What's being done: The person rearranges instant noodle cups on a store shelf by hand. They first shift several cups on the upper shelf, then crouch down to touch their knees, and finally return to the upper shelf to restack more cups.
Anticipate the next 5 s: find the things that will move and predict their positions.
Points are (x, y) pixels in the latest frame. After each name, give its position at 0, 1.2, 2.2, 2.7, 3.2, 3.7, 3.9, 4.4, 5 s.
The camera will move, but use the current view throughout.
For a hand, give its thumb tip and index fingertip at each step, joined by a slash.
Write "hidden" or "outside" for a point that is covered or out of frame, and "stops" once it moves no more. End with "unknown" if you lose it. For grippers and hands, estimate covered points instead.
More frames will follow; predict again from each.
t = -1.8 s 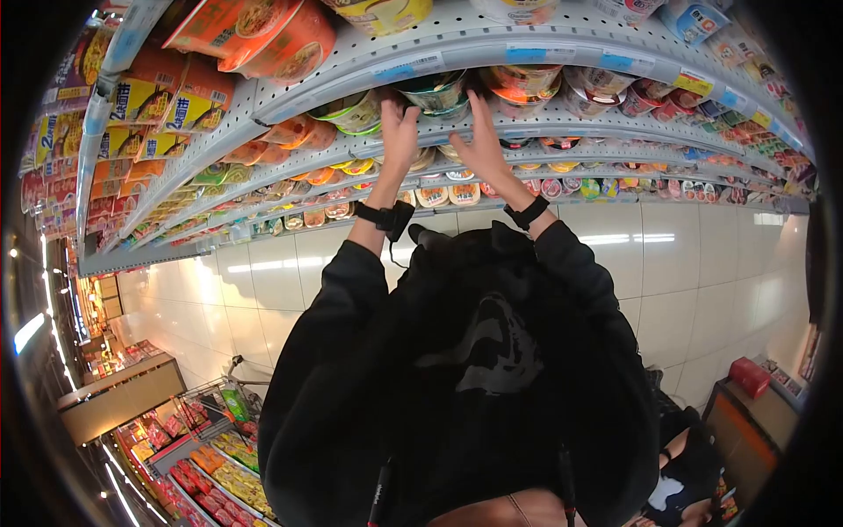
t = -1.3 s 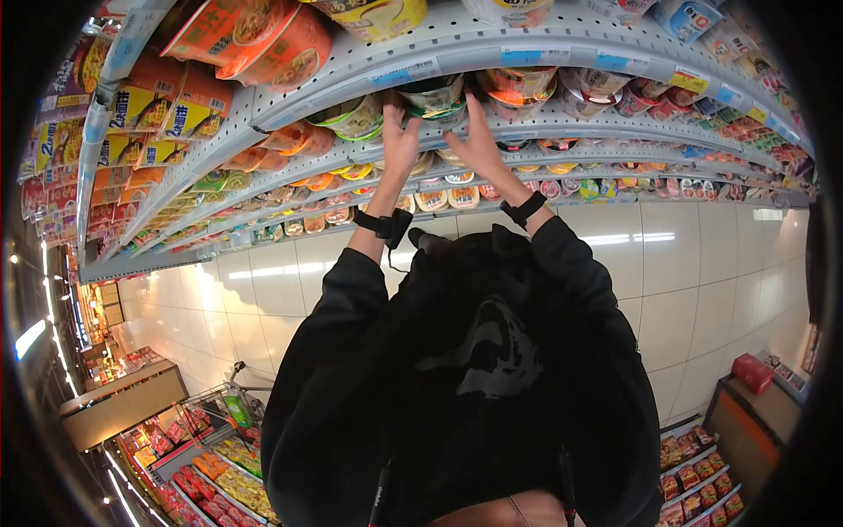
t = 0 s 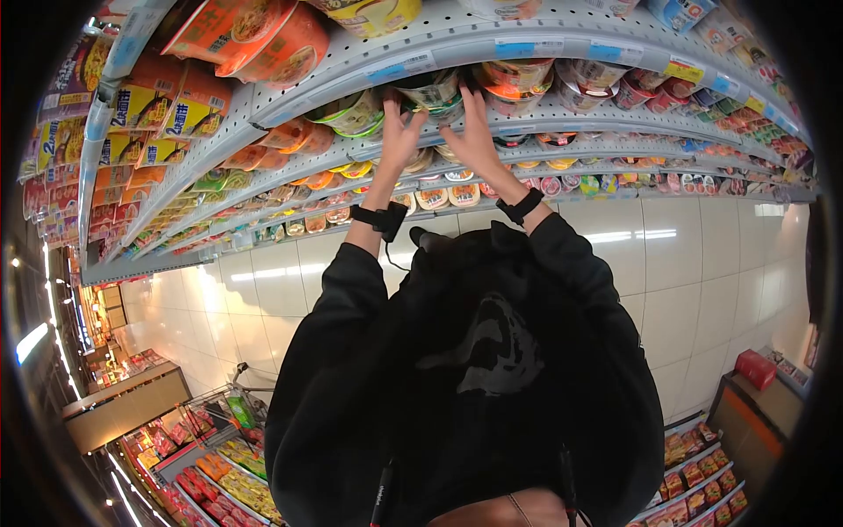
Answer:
left hand: (422, 108)/(396, 83) (417, 108)/(398, 87) (429, 107)/(400, 84) (431, 106)/(400, 82) (422, 105)/(403, 94) (428, 111)/(408, 92) (430, 111)/(412, 93) (426, 119)/(406, 99) (336, 136)/(318, 121)

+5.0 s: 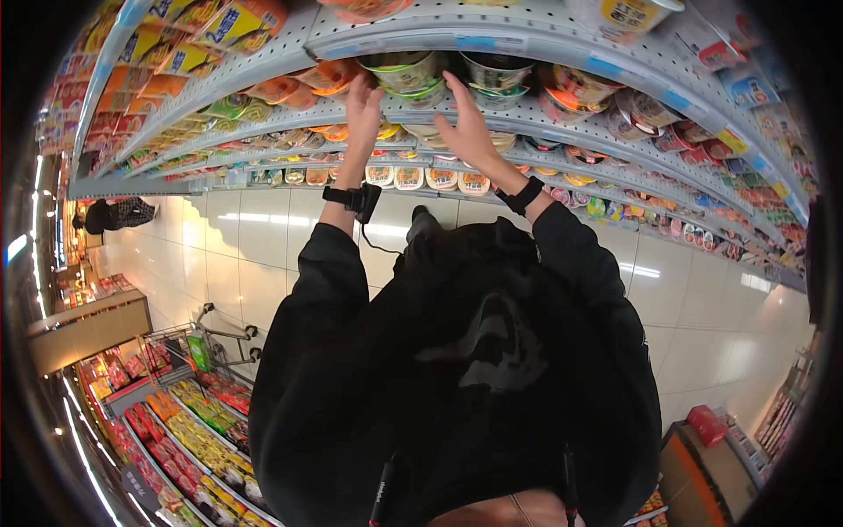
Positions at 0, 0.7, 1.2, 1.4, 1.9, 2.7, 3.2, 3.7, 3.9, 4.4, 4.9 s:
left hand: (381, 90)/(365, 70) (379, 92)/(374, 63) (381, 95)/(380, 65) (376, 94)/(375, 65) (380, 86)/(379, 62) (389, 96)/(379, 67) (388, 94)/(380, 67) (379, 102)/(372, 79) (342, 122)/(336, 104) (312, 94)/(306, 87) (314, 84)/(315, 74)
right hand: (437, 116)/(445, 74) (419, 94)/(442, 63) (426, 102)/(446, 67) (425, 102)/(444, 69) (430, 96)/(449, 62) (423, 100)/(447, 65) (417, 107)/(445, 73) (433, 112)/(444, 85) (407, 132)/(406, 112) (334, 102)/(349, 65) (333, 90)/(362, 60)

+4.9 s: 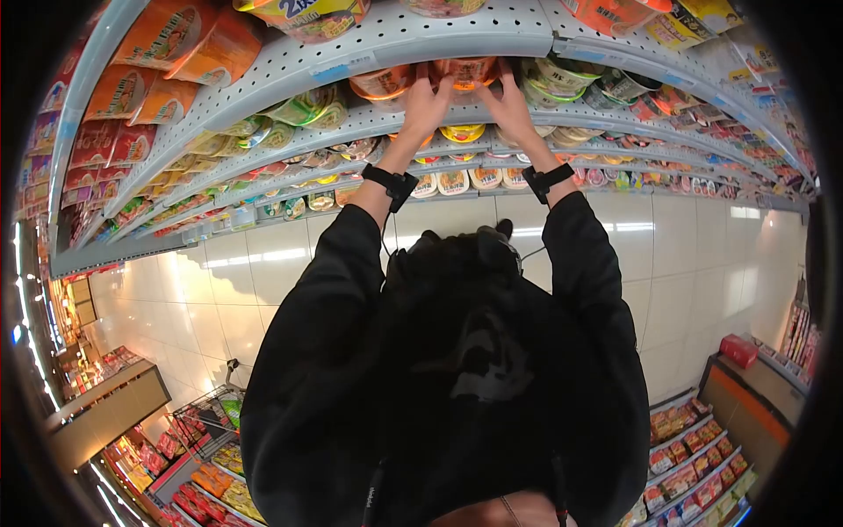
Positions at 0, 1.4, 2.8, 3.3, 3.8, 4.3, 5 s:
left hand: (451, 77)/(437, 65) (346, 135)/(324, 136) (285, 121)/(277, 100) (289, 129)/(280, 105) (290, 122)/(289, 104) (283, 117)/(278, 108) (293, 115)/(280, 104)
right hand: (475, 85)/(496, 56) (506, 119)/(511, 91) (315, 117)/(331, 74) (324, 121)/(334, 79) (321, 124)/(331, 82) (322, 129)/(327, 95) (325, 131)/(333, 95)

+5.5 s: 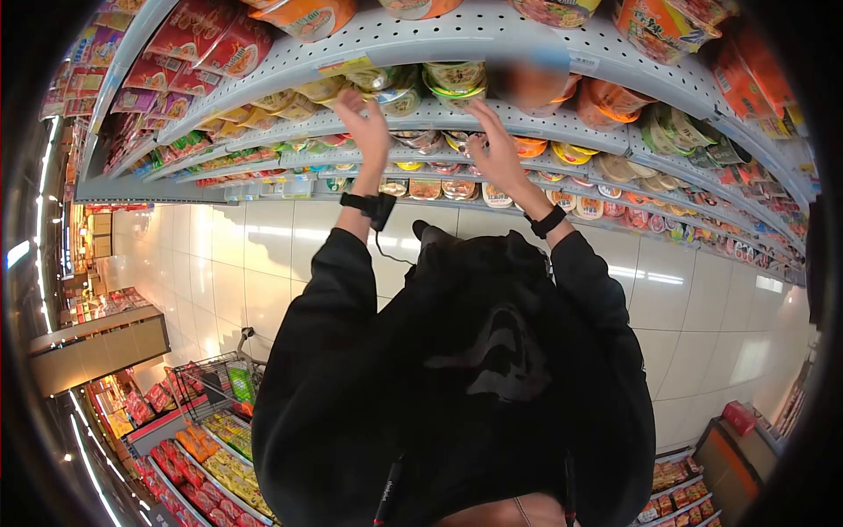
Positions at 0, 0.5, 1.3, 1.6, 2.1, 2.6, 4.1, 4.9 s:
silver-rimmed green noodle cup: (391, 83) (377, 81) (367, 88) (371, 88) (374, 85) (376, 86) (383, 85) (383, 85)
left hand: (374, 98)/(355, 88) (358, 89)/(358, 91) (367, 102)/(361, 76) (369, 94)/(369, 84) (363, 94)/(358, 83) (363, 94)/(359, 84) (307, 99)/(313, 94) (303, 102)/(303, 94)
right hand: (472, 138)/(469, 106) (397, 125)/(406, 83) (388, 97)/(413, 69) (388, 103)/(410, 69) (393, 100)/(413, 65) (391, 101)/(412, 68) (330, 114)/(348, 75) (337, 115)/(344, 79)

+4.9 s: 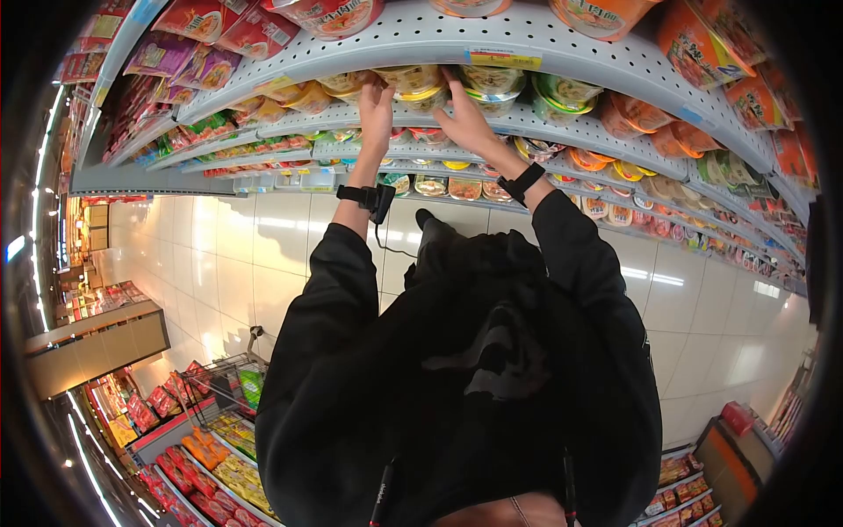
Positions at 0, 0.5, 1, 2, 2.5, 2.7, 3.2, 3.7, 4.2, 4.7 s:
left hand: (390, 85)/(389, 77) (391, 92)/(387, 77) (398, 99)/(390, 80) (399, 104)/(381, 75) (393, 87)/(386, 65) (396, 86)/(386, 66) (399, 87)/(389, 65) (374, 98)/(366, 89) (321, 85)/(326, 82) (326, 88)/(330, 78)
right hand: (434, 107)/(444, 68) (427, 112)/(445, 69) (427, 99)/(451, 59) (430, 107)/(449, 64) (433, 108)/(453, 70) (429, 107)/(447, 66) (431, 106)/(454, 69) (436, 113)/(446, 82) (353, 113)/(365, 67) (349, 106)/(372, 65)

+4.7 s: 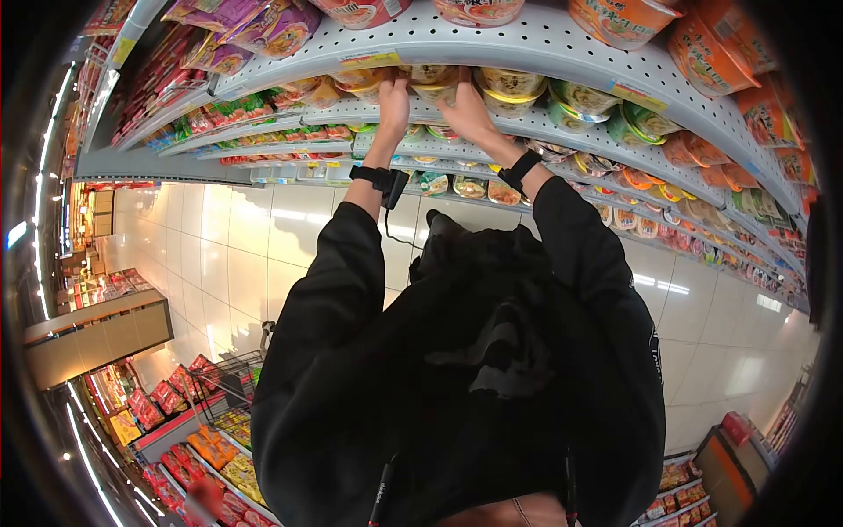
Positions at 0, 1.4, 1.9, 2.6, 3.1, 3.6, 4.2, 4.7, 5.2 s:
left hand: (404, 76)/(405, 66) (395, 73)/(406, 70) (394, 70)/(411, 68) (389, 72)/(404, 67) (323, 96)/(330, 92) (328, 76)/(337, 66) (337, 80)/(337, 69) (346, 84)/(346, 72) (360, 170)/(365, 165)
right hand: (436, 101)/(462, 60) (447, 103)/(471, 63) (446, 101)/(471, 64) (448, 99)/(472, 64) (412, 134)/(417, 100) (350, 94)/(369, 70) (366, 96)/(385, 61) (358, 103)/(382, 69) (427, 202)/(431, 205)

